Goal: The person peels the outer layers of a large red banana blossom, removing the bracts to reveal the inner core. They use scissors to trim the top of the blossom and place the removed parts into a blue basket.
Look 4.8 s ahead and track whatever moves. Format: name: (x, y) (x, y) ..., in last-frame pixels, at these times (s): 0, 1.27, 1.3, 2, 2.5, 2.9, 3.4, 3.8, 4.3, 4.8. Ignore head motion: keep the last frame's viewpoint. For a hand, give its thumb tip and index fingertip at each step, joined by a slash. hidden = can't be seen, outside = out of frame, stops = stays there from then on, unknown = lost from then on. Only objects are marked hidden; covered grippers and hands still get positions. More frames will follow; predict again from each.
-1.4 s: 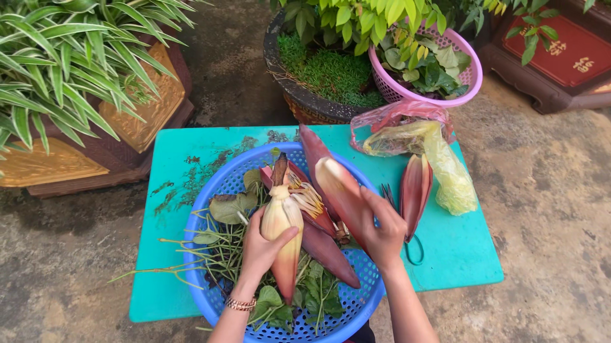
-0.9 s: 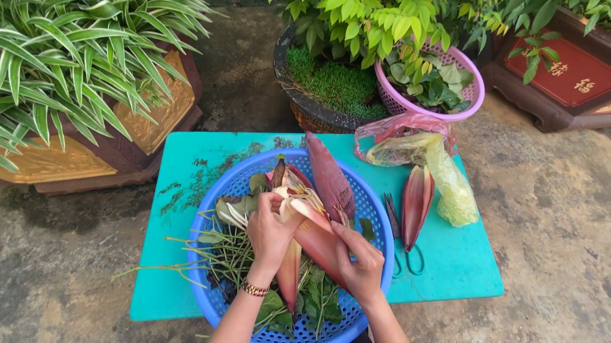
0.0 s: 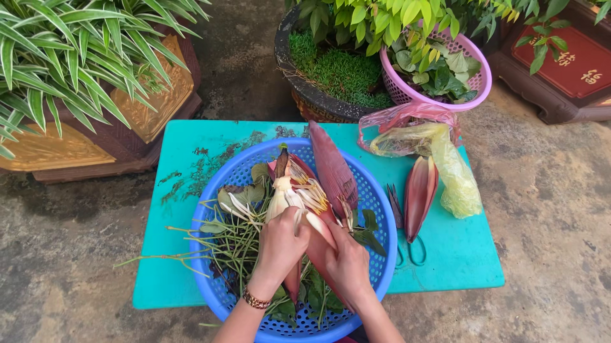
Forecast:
banana blossom with pale core: (284, 205) (284, 205) (284, 205) (284, 205) (294, 216) (292, 237) (286, 243) (288, 242) (291, 246) (295, 246)
red-pink banana bract: (320, 243) (323, 229) (324, 227) (427, 194) (396, 189) stops
cluster of pale banana florets: hidden hidden hidden (293, 200) (293, 203) (305, 219) (307, 223) (310, 217) (328, 222) (327, 206)
left hand: (302, 223)/(297, 211) (316, 221)/(311, 208) (316, 222)/(312, 208) (277, 229)/(268, 216) (301, 245)/(257, 201) (302, 266)/(273, 223) (310, 259)/(273, 220) (311, 262)/(280, 220) (311, 273)/(293, 220) (296, 276)/(292, 217)
right hand: (332, 246)/(329, 219) (339, 246)/(337, 221) (340, 246)/(338, 221) (439, 198)/(443, 186) (371, 203)/(370, 197) (301, 231)/(306, 212) (301, 231)/(305, 207) (308, 227)/(309, 207) (330, 216)/(325, 220) (326, 201)/(320, 206)

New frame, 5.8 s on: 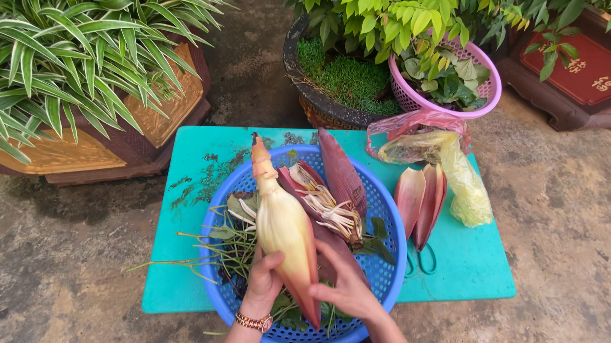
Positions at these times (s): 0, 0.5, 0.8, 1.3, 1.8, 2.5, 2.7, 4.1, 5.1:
banana blossom with pale core: (285, 233) (277, 210) (275, 205) (275, 202) (274, 201) (260, 199) (260, 199) (288, 206) (298, 210)
left hand: (279, 251)/(282, 211) (287, 215)/(265, 193) (287, 210)/(255, 187) (301, 215)/(249, 186) (298, 214)/(248, 186) (285, 208)/(230, 185) (285, 209)/(230, 185) (307, 209)/(263, 190) (318, 271)/(310, 242)
right hand: (306, 290)/(308, 238) (329, 266)/(323, 246) (331, 279)/(327, 258) (328, 268)/(324, 256) (326, 277)/(322, 255) (322, 272)/(316, 252) (319, 272)/(315, 255) (329, 267)/(325, 246) (322, 258)/(322, 246)

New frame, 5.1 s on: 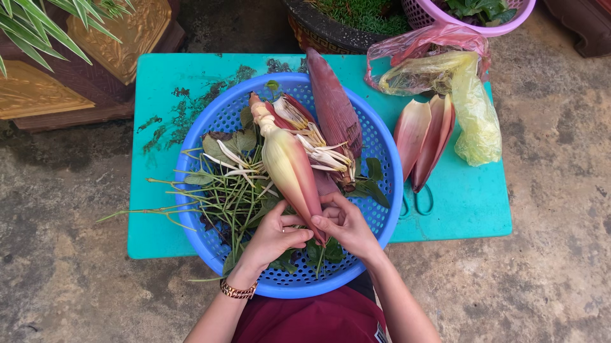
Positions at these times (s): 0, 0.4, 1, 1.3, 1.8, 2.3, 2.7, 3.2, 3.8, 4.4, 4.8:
banana blossom with pale core: (289, 167) (290, 166) (294, 165) (293, 164) (292, 163) (301, 160) (304, 158) (308, 155) (309, 157) (299, 155) (300, 160)
left hand: (309, 232)/(303, 201) (311, 227)/(299, 197) (312, 227)/(305, 197) (313, 226)/(306, 197) (314, 223)/(302, 196) (318, 202)/(306, 189) (323, 202)/(306, 188) stops
right hand: (315, 219)/(315, 205) (315, 216)/(315, 205) (321, 211)/(322, 202) (320, 211)/(323, 202) (318, 210)/(321, 202) (348, 216)/(343, 212) (352, 222)/(347, 221) (348, 221)/(345, 224) (347, 223)/(347, 222) (335, 190)/(338, 171) (331, 172)/(330, 157)

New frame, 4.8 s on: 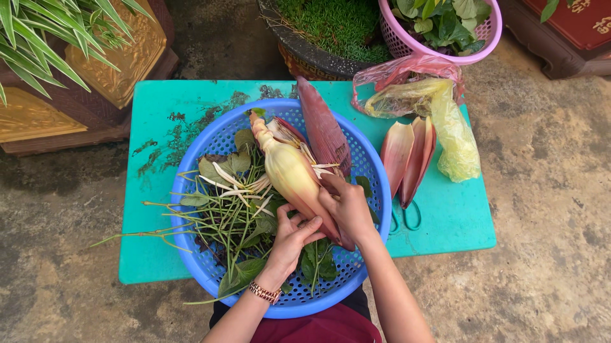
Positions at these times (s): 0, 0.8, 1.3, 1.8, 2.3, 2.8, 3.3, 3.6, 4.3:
banana blossom with pale core: (293, 177) (293, 192) (293, 196) (294, 199) (295, 198) (295, 197) (298, 204) (309, 214) (304, 213)
cream and pink banana bract: hidden hidden hidden hidden hidden hidden (317, 234) (328, 235) (430, 159)
left hand: (317, 220)/(301, 207) (317, 220)/(273, 174) (312, 224)/(273, 174) (313, 229)/(276, 179) (314, 229)/(276, 177) (315, 229)/(278, 180) (317, 233)/(279, 177) (321, 250)/(296, 184) (303, 251)/(292, 178)
right hand: (323, 188)/(321, 174) (317, 222)/(311, 171) (322, 212)/(307, 173) (321, 217)/(303, 175) (334, 217)/(302, 175) (321, 202)/(313, 178) (327, 196)/(302, 172) (326, 191)/(306, 168) (402, 150)/(402, 143)

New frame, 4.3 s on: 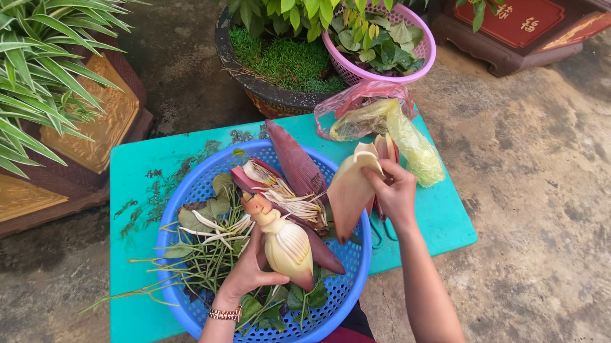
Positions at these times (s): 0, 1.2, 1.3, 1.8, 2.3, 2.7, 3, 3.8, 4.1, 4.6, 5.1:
banana blossom with pale core: (285, 246) (275, 239) (278, 239) (279, 242) (276, 248) (276, 249) (274, 252) (274, 268) (273, 269) (235, 256) (246, 256)
cream and pink banana bract: (351, 189) (410, 171) (390, 178) (373, 163) (377, 171) (352, 175) stops
cluster of white banana florets: (295, 240) (278, 229) (280, 229) (282, 232) (281, 238) (283, 240) (282, 237) (297, 234) (299, 229) (273, 225) (272, 227)
left hand: (288, 284)/(270, 213) (283, 257)/(266, 211) (283, 256)/(266, 210) (286, 258)/(268, 209) (276, 270)/(257, 214) (280, 271)/(261, 216) (295, 276)/(262, 223) (287, 296)/(278, 237) (282, 306)/(278, 243) (229, 287)/(218, 223) (250, 285)/(238, 226)
right hand: (367, 172)/(366, 166) (418, 148)/(419, 143) (391, 155)/(392, 152) (368, 167)/(379, 166) (384, 164)/(390, 150) (345, 177)/(350, 169) (277, 261)/(270, 226) (289, 250)/(290, 250) (303, 242)/(300, 245) (261, 241)/(250, 228) (276, 231)/(277, 231)

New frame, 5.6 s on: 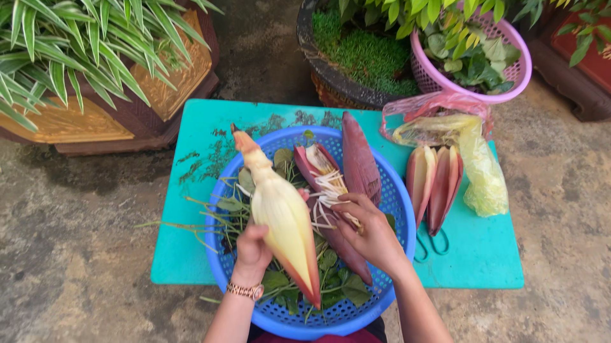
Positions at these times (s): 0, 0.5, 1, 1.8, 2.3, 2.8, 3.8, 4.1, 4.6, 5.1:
banana blossom with pale core: (282, 219) (313, 191) (319, 188) stops
left hand: (267, 226)/(288, 186) (318, 202)/(296, 173) (328, 232)/(298, 190) (334, 233)/(301, 192) (333, 234)/(302, 194) (334, 232)/(303, 195) (339, 233)/(308, 201) (339, 233)/(307, 202) (338, 234)/(308, 205) (339, 235)/(308, 207)
right hand: (340, 223)/(336, 208) (340, 252)/(336, 237) (345, 254)/(339, 234) (343, 258)/(343, 239) (343, 256)/(342, 237) (342, 254)/(344, 238) (348, 253)/(347, 239) (346, 254)/(346, 241) stops

